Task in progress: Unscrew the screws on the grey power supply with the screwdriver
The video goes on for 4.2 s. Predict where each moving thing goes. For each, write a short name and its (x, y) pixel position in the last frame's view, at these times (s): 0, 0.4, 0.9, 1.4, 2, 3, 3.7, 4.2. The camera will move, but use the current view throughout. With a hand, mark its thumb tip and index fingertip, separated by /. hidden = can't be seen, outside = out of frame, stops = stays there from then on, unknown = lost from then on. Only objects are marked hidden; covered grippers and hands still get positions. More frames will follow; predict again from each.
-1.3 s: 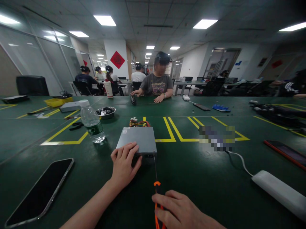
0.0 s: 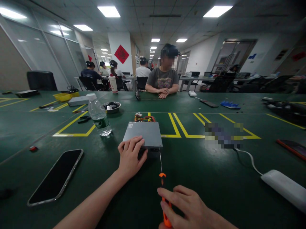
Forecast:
right hand: (164, 223)/(162, 208) (159, 225)/(157, 210) (159, 220)/(158, 210) (157, 221)/(157, 208) (159, 228)/(161, 204) (158, 221)/(159, 206) (161, 224)/(155, 203) (158, 221)/(153, 205)

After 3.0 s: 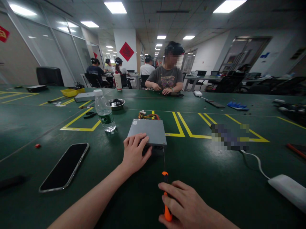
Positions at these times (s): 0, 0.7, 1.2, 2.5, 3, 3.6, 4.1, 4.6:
right hand: (161, 216)/(162, 201) (164, 219)/(159, 198) (161, 216)/(157, 200) (164, 212)/(163, 201) (164, 218)/(163, 198) (162, 216)/(160, 197) stops

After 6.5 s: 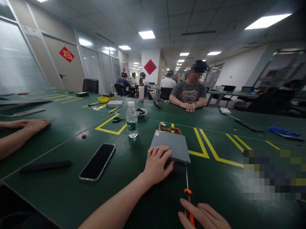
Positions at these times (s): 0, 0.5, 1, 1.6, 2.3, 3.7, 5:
orange and black screwdriver: hidden (188, 202) (190, 204) (186, 201) (188, 203) (179, 201) (176, 199)

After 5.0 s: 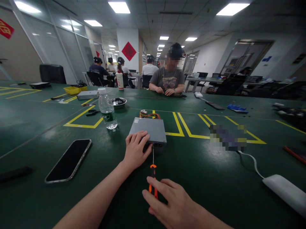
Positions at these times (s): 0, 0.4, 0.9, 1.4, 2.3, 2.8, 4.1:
orange and black screwdriver: (153, 176) (153, 176) (153, 176) (153, 177) (156, 176) (156, 175) (166, 175)
right hand: (152, 207)/(145, 195) (154, 210)/(147, 194) (152, 208)/(146, 196) (152, 208)/(149, 198) (154, 209)/(151, 198) (155, 209)/(155, 194) (170, 210)/(163, 191)

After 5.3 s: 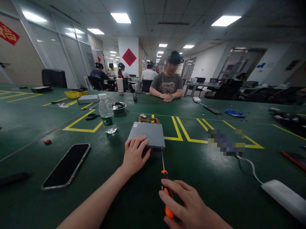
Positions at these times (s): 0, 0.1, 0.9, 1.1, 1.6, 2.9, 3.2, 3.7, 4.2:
right hand: (171, 219)/(163, 197) (170, 217)/(163, 198) (167, 215)/(162, 197) (164, 216)/(164, 198) (164, 220)/(166, 197) (167, 215)/(158, 196) (163, 222)/(164, 196) (163, 219)/(161, 194) (165, 221)/(164, 202)

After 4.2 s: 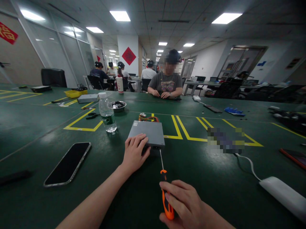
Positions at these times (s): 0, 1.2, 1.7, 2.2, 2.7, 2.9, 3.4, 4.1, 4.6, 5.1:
orange and black screwdriver: (164, 181) (153, 179) (152, 178) stops
right hand: (165, 216)/(163, 198) (151, 212)/(148, 195) (150, 215)/(148, 192) (152, 214)/(147, 195) (151, 211)/(146, 194) (151, 211)/(150, 195) (151, 213)/(151, 196) (148, 211)/(143, 195) (146, 213)/(144, 196) (148, 213)/(147, 195)

